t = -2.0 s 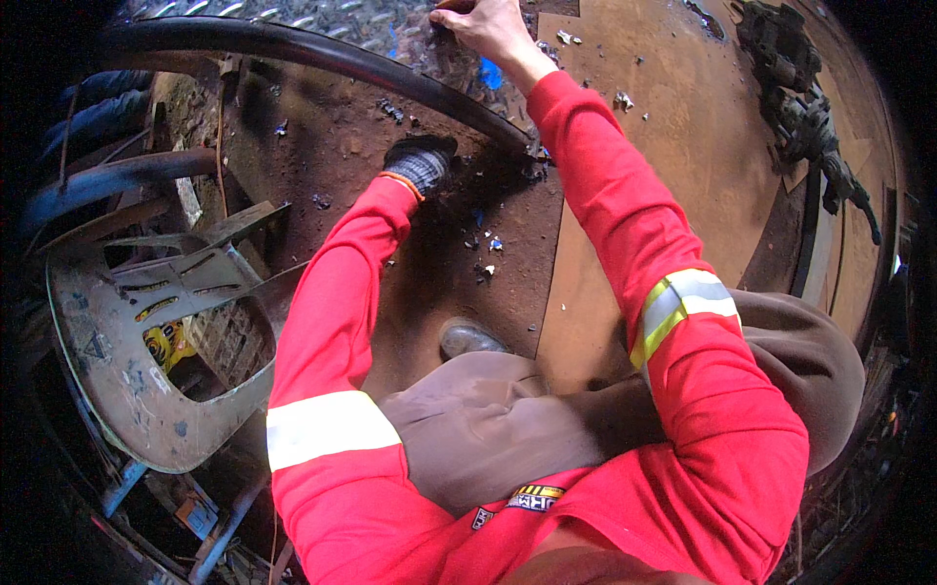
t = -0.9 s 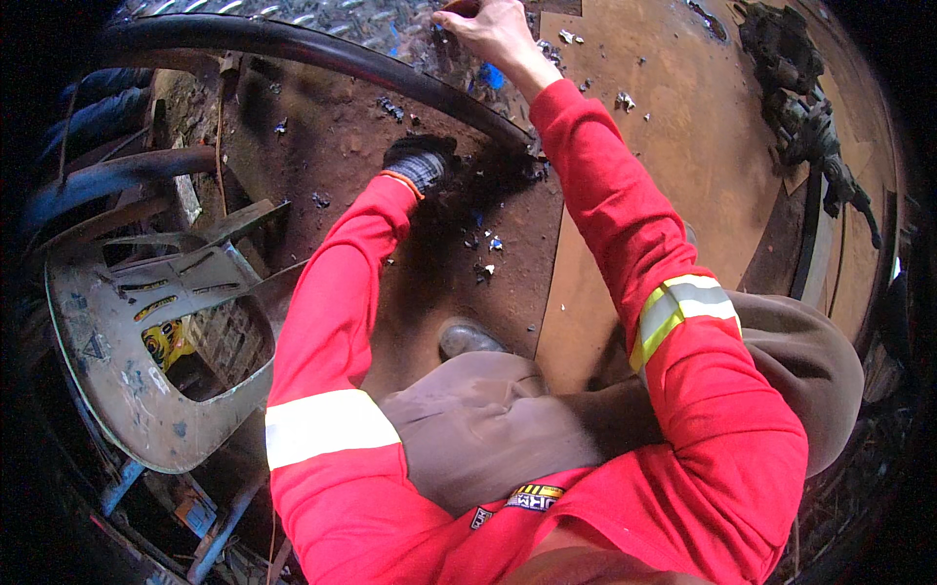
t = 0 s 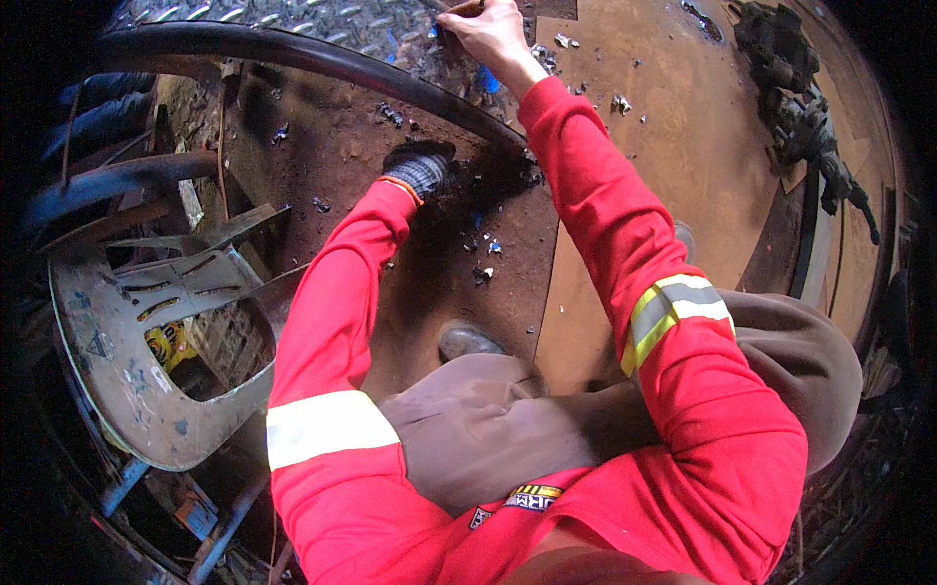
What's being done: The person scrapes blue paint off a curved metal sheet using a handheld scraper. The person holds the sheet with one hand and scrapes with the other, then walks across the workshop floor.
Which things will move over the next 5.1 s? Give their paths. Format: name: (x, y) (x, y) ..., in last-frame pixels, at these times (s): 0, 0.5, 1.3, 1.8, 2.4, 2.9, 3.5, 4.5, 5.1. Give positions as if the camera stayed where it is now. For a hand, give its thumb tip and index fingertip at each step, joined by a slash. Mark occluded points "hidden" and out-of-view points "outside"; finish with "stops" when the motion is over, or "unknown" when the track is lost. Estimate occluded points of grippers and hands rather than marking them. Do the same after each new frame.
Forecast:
handheld scraper: (460, 10) (459, 11) (451, 11) (444, 14) (453, 8) (442, 9) (451, 10) (458, 9) (438, 14)

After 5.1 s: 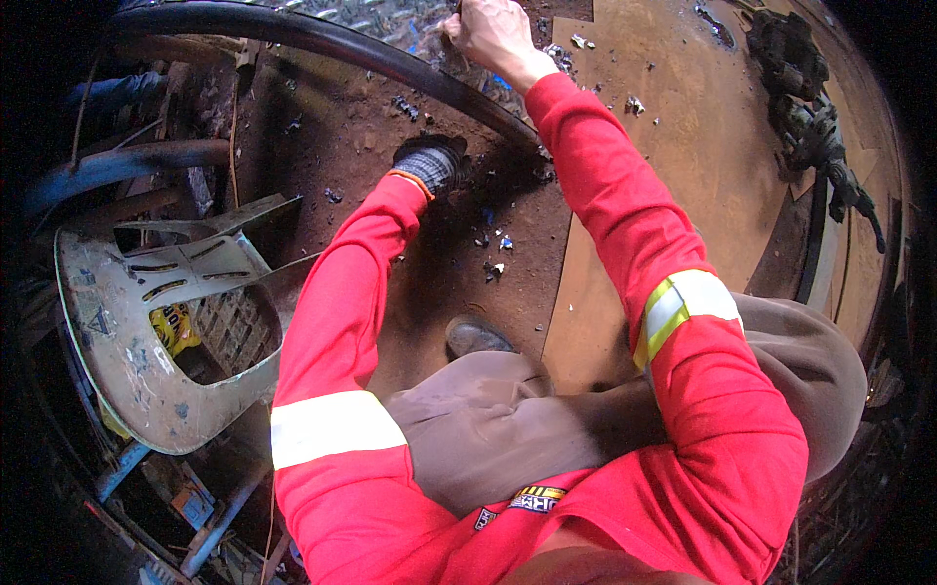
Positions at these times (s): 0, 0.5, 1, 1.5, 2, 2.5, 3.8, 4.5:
handheld scraper: (458, 10) (479, 9) (464, 9) (457, 12) (475, 12) (478, 10) (467, 44) (456, 53)
right hand: (456, 18)/(467, 19) (470, 13)/(474, 11) (461, 12)/(474, 15) (456, 17)/(471, 18) (463, 14)/(466, 12) (465, 9)/(471, 10) (454, 48)/(455, 36) (440, 65)/(444, 61)

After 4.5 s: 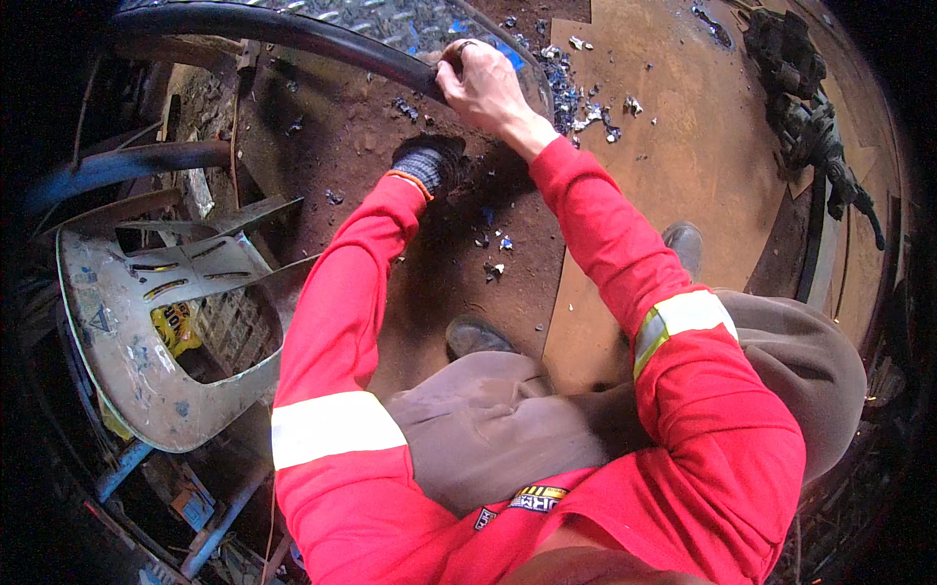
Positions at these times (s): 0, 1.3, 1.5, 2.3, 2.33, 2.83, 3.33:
handheld scraper: (452, 56) (442, 56) (429, 57) (454, 55) (452, 55) (433, 63) (452, 34)
right hand: (438, 67)/(441, 63) (428, 67)/(449, 69) (416, 65)/(432, 70) (443, 63)/(453, 61) (441, 63)/(452, 61) (426, 65)/(445, 67) (439, 38)/(443, 32)

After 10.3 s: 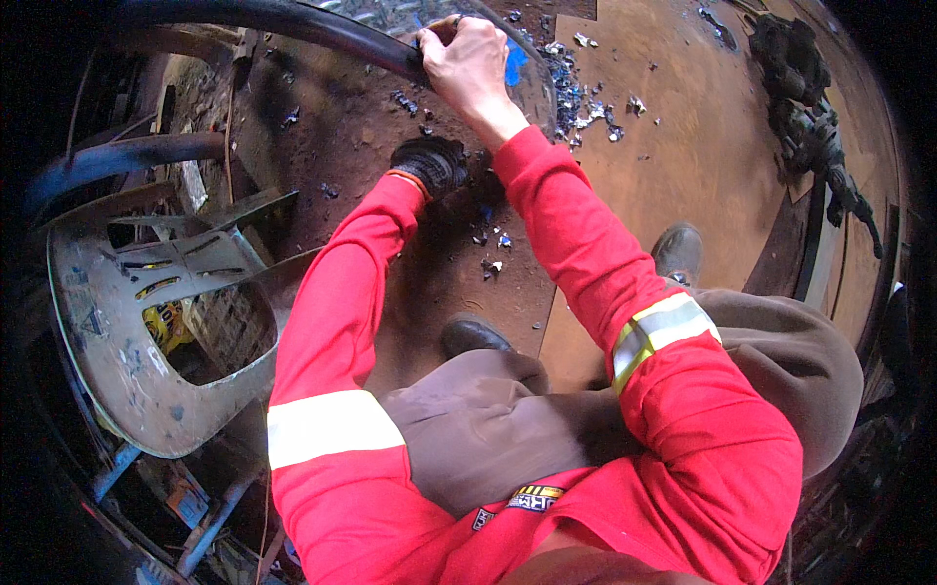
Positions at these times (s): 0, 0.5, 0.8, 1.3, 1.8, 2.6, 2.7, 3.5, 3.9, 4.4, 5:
handheld scraper: (441, 29) (431, 30) (435, 31) (416, 34) (435, 34) (435, 32) (435, 30) (439, 32) (441, 33) (436, 33) (485, 5)
left hand: (469, 174)/(454, 158) (473, 170)/(459, 154) (470, 171)/(459, 157) (485, 163)/(470, 144) (462, 166)/(452, 154) (479, 162)/(459, 156) (476, 162)/(459, 154) (468, 166)/(454, 154) (473, 163)/(457, 156) (472, 162)/(454, 158) (461, 163)/(452, 154)
right hand: (421, 34)/(427, 36) (420, 32)/(423, 32) (423, 35)/(422, 34) (422, 34)/(425, 32) (421, 36)/(424, 30) (428, 39)/(426, 33) (422, 32)/(423, 29) (417, 34)/(421, 29) (422, 32)/(425, 26) (424, 39)/(424, 30) outside

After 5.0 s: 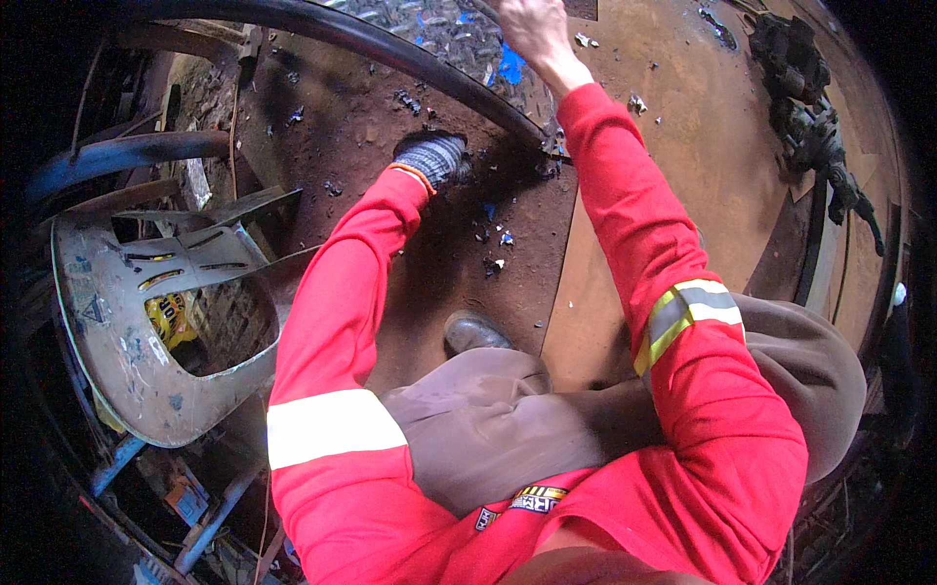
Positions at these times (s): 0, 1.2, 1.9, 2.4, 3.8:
handheld scraper: (488, 6) (500, 71) (506, 29) (517, 74) (519, 77)
right hand: outside (489, 76)/(497, 77) (524, 44)/(522, 57) (507, 75)/(510, 74) (507, 73)/(509, 67)

